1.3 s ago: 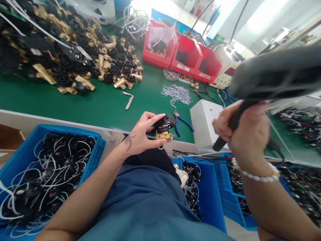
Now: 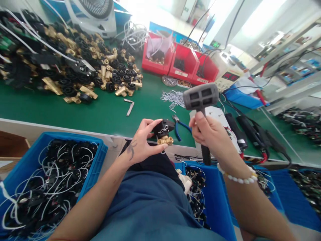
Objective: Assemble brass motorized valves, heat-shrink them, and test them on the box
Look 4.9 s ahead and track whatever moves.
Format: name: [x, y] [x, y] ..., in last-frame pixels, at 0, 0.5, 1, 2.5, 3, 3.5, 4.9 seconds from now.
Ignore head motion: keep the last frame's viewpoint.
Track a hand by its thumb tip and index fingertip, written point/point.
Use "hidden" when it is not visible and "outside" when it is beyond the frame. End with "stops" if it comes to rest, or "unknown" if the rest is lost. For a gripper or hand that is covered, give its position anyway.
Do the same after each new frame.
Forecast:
brass valve with black motor housing: [164, 133] [160, 139] [167, 139] [165, 132] stops
dark gray mallet: [202, 115] [142, 79] stops
blue-handled pliers: [180, 127] [180, 127] [180, 127] [258, 109] [181, 132] [231, 111] hidden
left hand: [166, 145]/[164, 121] [162, 151]/[159, 126] [167, 151]/[167, 126] [166, 144]/[164, 121] [166, 144]/[163, 120] [166, 144]/[164, 121] [166, 144]/[165, 121]
right hand: [185, 113]/[188, 127] [161, 98]/[156, 102] [172, 134]/[172, 137] [211, 119]/[214, 112] [187, 133]/[185, 130] [205, 119]/[204, 117] unknown

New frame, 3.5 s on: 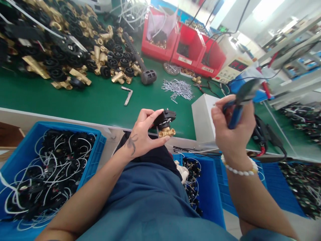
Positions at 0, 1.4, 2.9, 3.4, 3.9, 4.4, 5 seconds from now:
blue-handled pliers: [242, 102] hidden [270, 103] [187, 123] [210, 116] [237, 112] [234, 105]
left hand: [166, 137]/[165, 113] [166, 137]/[166, 112] [168, 137]/[165, 126] [168, 136]/[164, 125] [168, 136]/[163, 125] stops

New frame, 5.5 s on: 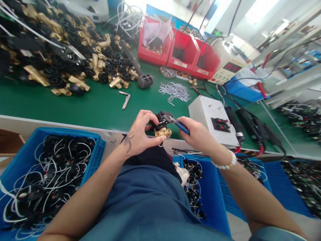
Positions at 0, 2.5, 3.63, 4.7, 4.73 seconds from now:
brass valve with black motor housing: [162, 125] [183, 141] [156, 124] [163, 124] [163, 124]
blue-handled pliers: [177, 123] hidden [171, 124] [214, 113] [185, 116]
left hand: [164, 137]/[157, 126] [187, 168]/[177, 116] [159, 136]/[150, 112] [164, 138]/[163, 112] [164, 138]/[163, 112]
right hand: [188, 122]/[182, 118] [222, 125]/[193, 104] [165, 127]/[168, 116] [198, 108]/[192, 105] [188, 113]/[183, 109]

